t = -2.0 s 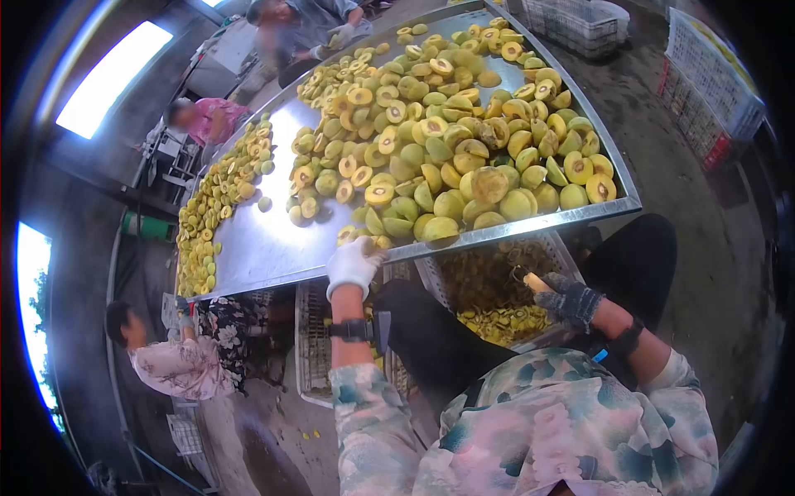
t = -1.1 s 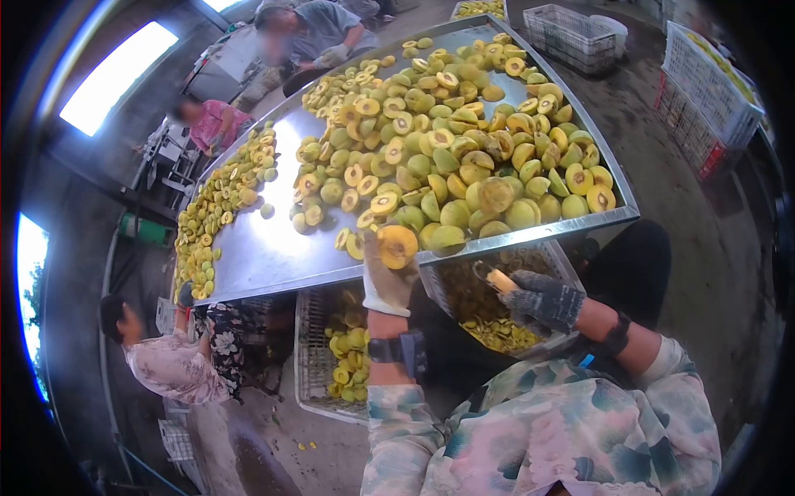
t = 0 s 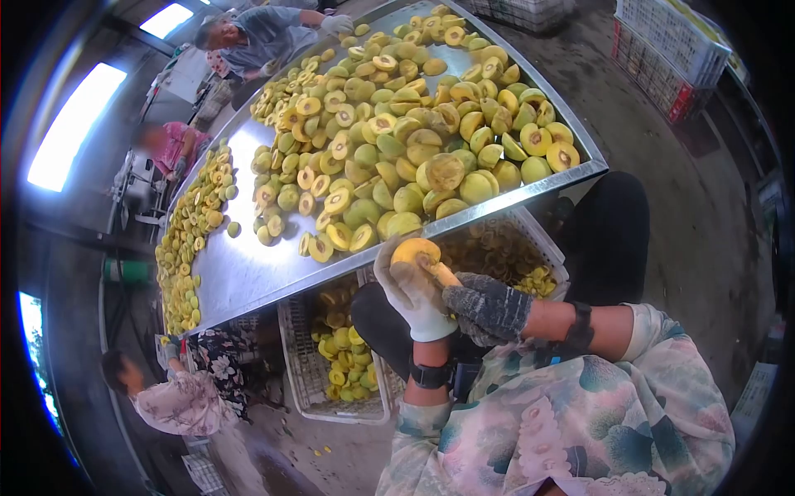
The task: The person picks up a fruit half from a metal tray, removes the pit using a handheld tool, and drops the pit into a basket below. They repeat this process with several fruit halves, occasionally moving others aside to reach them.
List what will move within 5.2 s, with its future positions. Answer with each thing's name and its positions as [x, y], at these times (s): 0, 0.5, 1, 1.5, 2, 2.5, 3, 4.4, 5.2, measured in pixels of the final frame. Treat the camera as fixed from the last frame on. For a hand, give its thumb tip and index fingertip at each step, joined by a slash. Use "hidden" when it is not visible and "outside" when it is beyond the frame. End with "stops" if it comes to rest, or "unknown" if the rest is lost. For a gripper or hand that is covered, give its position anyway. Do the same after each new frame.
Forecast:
wooden-handled pitting tool: [442, 274] [450, 268] [455, 260] [459, 262] [466, 260] [467, 265] [486, 288] [495, 232] [484, 254]
orange-yellow peach half: [415, 257] [422, 258] [431, 248] [439, 247] [456, 239] [452, 243] [356, 291] hidden hidden
bruised peach half: [445, 171] [445, 171] [445, 171] [445, 171] [445, 171] [445, 171] [445, 171] [438, 209] [463, 228]
peach pit: [422, 259] [428, 256] [438, 246] [444, 246] [458, 242] [452, 245] [478, 235] hidden hidden
left hand: [407, 259]/[393, 242] [387, 249]/[415, 239] [412, 253]/[409, 226] [399, 246]/[424, 221] [431, 243]/[430, 213] [414, 237]/[432, 214] [325, 289]/[334, 272] [395, 195]/[424, 180] [437, 235]/[431, 206]
right hand: [443, 294]/[443, 301] [452, 284]/[448, 290] [459, 276]/[457, 296] [463, 284]/[458, 291] [477, 276]/[467, 293] [475, 272]/[469, 289] [491, 305]/[493, 300] [499, 257]/[490, 254] [481, 273]/[474, 281]

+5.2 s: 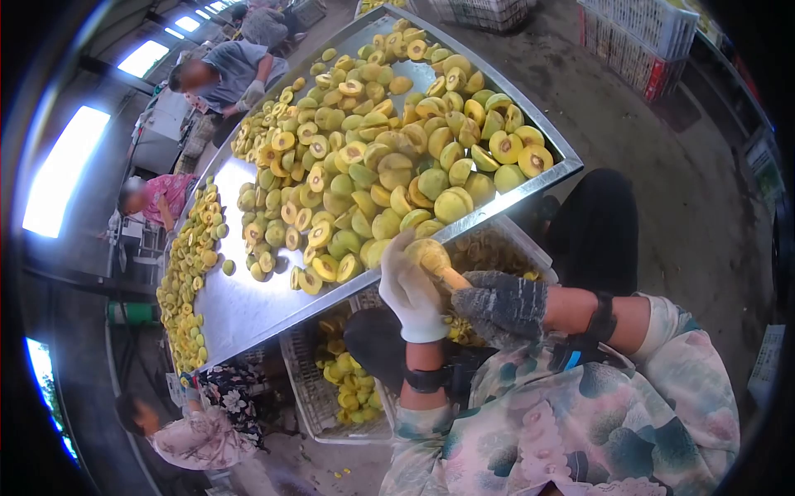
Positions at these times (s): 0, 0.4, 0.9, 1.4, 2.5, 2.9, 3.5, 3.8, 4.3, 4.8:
wooden-handled pitting tool: [453, 279] [455, 277] [456, 278] [451, 292] [431, 295] [462, 243] [498, 245] [523, 235] [515, 234] [521, 229]
bruised peach half: [427, 258] [435, 260] [439, 262] [439, 267] [422, 289] [422, 303] hidden hidden hidden hidden
left hand: [399, 271]/[397, 237] [406, 240]/[429, 237] [403, 243]/[435, 245] [399, 253]/[437, 239] [404, 286]/[413, 275] [414, 295]/[405, 291] [301, 236]/[253, 228] [418, 150]/[388, 116] [418, 163]/[392, 128] [402, 161]/[372, 131]
right hand: [452, 298]/[447, 306] [461, 297]/[467, 317] [460, 286]/[458, 305] [473, 290]/[468, 315] [437, 316]/[426, 286] [462, 265]/[462, 237] [490, 273]/[497, 235] [512, 261]/[517, 223] [505, 260]/[503, 224] [511, 255]/[510, 218]

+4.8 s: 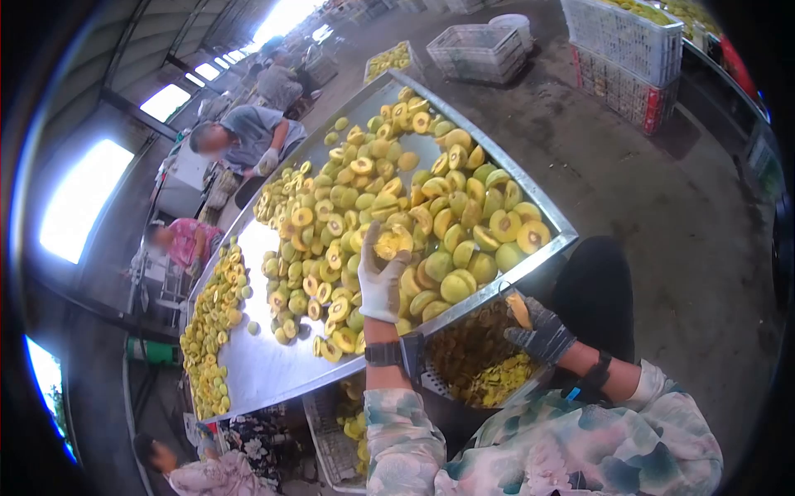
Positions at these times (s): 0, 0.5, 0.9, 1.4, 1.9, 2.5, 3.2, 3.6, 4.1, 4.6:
wooden-handled pitting tool: [517, 308] [505, 315] [510, 310] [517, 299] [460, 336] [481, 342] [502, 320] [446, 348] [431, 375] [437, 388]
yellow peach half: [393, 243] [335, 390] hidden hidden hidden hidden hidden hidden hidden hidden
dark yellow peach half: hidden hidden hidden [401, 234] [396, 314] hidden hidden hidden hidden hidden
green-yellow peach half: hidden hidden hidden hidden hidden hidden [356, 272] [380, 332] [402, 366] [419, 374]
left hand: [407, 254]/[379, 225] [340, 391]/[321, 370] [394, 240]/[401, 204] [397, 237]/[392, 226] [361, 311]/[393, 292] [297, 381]/[283, 384] [344, 267]/[352, 267] [346, 327]/[370, 312] [360, 364]/[387, 345] [383, 361]/[417, 347]
right hand: [507, 332]/[507, 297] [497, 341]/[498, 316] [502, 335]/[500, 306] [508, 325]/[513, 293] [460, 365]/[459, 329] [478, 367]/[484, 342] [495, 341]/[500, 320] [444, 375]/[445, 348] [431, 401]/[430, 390] [436, 408]/[437, 410]

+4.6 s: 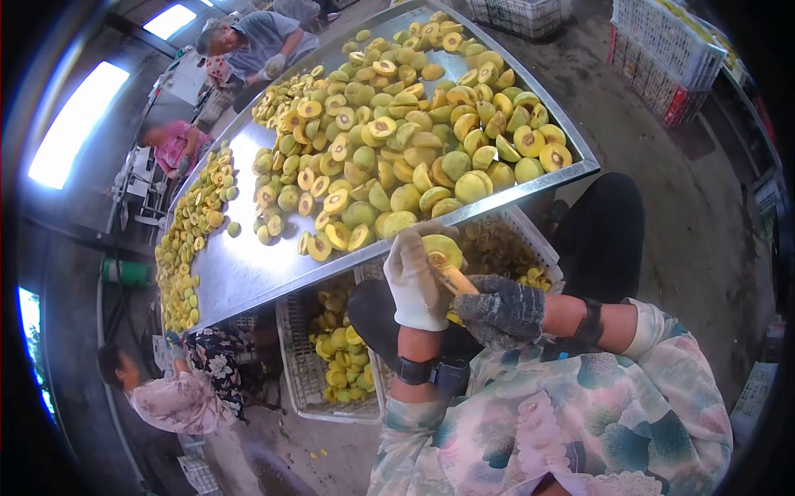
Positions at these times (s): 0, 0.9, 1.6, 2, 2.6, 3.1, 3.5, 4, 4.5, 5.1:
wooden-handled pitting tool: [456, 279] [501, 272] [501, 264] [444, 227] [462, 263] [469, 271] [476, 276] [476, 282] [495, 266] [460, 254]
green-yellow peach half: [440, 255] [320, 327] hidden hidden hidden hidden hidden hidden hidden hidden
green-yellow peach half: [319, 246] [319, 246] [315, 234] [384, 253] [432, 258] [444, 255] [461, 253] [370, 270] hidden hidden
peach pit: hidden hidden hidden [382, 255] [435, 258] [448, 257] [458, 259] [462, 270] hidden hidden
left hand: [402, 231]/[439, 227] [302, 313]/[301, 309] [314, 230]/[298, 229] [367, 245]/[370, 227] [393, 255]/[421, 231] [413, 250]/[426, 232] [433, 236]/[451, 231] [333, 267]/[355, 257] [420, 229]/[400, 205] [388, 222]/[391, 219]
right hand: [453, 301]/[451, 308] [499, 289]/[502, 289] [498, 284]/[500, 271] [439, 265]/[439, 224] [459, 292]/[456, 266] [464, 293]/[462, 288] [483, 300]/[480, 313] [491, 310]/[480, 321] [492, 283]/[496, 280] [462, 277]/[461, 277]

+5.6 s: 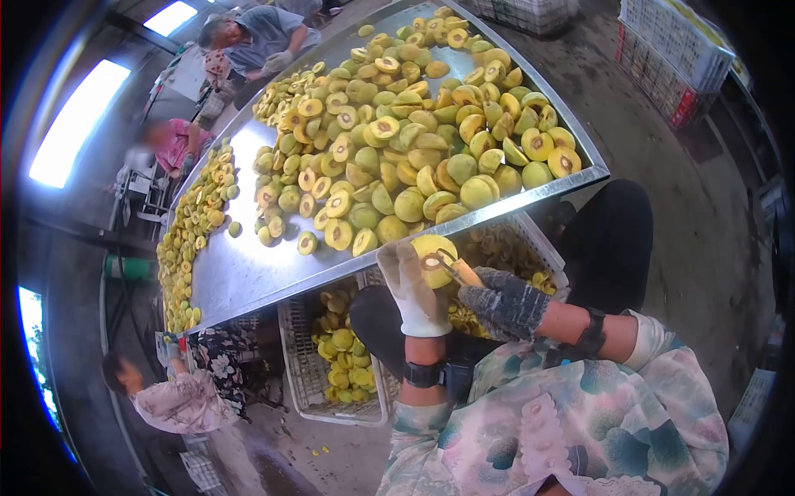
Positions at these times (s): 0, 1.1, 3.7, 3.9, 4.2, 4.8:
wooden-handled pitting tool: [463, 273] [466, 282] hidden [485, 227] [472, 219] [489, 273]
yellow peach half: [364, 243] [364, 243] hidden hidden hidden [450, 253]
left hand: [425, 251]/[414, 244] [386, 262]/[404, 237] unknown
right hand: [459, 291]/[453, 290] [464, 310]/[458, 287] unknown

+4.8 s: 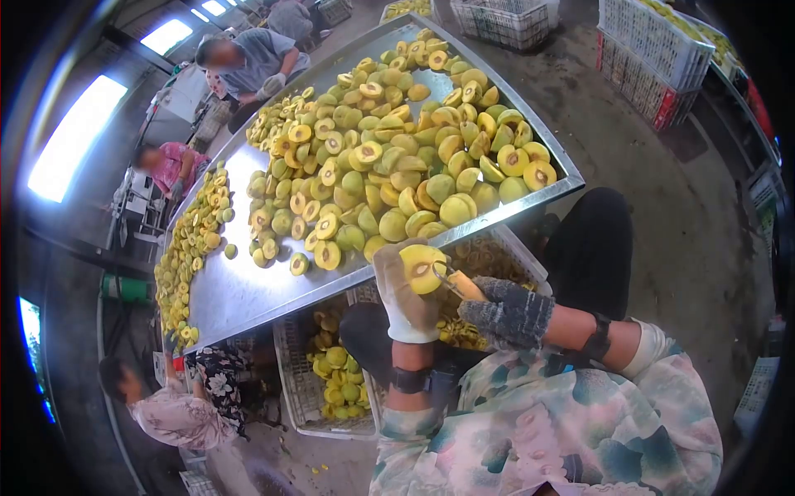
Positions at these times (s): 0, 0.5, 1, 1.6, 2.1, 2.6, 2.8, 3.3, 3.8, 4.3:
wooden-handled pitting tool: [463, 285] [461, 293] [462, 292] [460, 293] [452, 299] [462, 304] [476, 304] [482, 296] [468, 279] [429, 293]
yellow peach half: [421, 268] [435, 276] [441, 274] [447, 275] [442, 274] [359, 298] hidden hidden hidden hidden
yellow peach half: [376, 248] [376, 248] [376, 248] [376, 248] [376, 248] [376, 248] [376, 248] [368, 240] [338, 250] [383, 280]
peach pit: [421, 269] [439, 276] [444, 274] [441, 278] [437, 281] [444, 291] hidden hidden hidden hidden
left hand: [424, 258]/[417, 247] [405, 267]/[423, 250] [407, 269]/[424, 244] [423, 250]/[445, 248] [414, 258]/[449, 255] [326, 297]/[350, 282] [311, 319]/[295, 318] [397, 245]/[362, 239] [312, 256]/[336, 240] [354, 274]/[372, 256]
right hand: [460, 312]/[450, 302] [455, 321]/[446, 311] [457, 320]/[444, 305] [473, 307]/[475, 330] [471, 313]/[464, 330] [464, 331]/[463, 318] [486, 331]/[488, 323] [480, 311]/[484, 299] [467, 305]/[471, 301] [424, 317]/[422, 315]

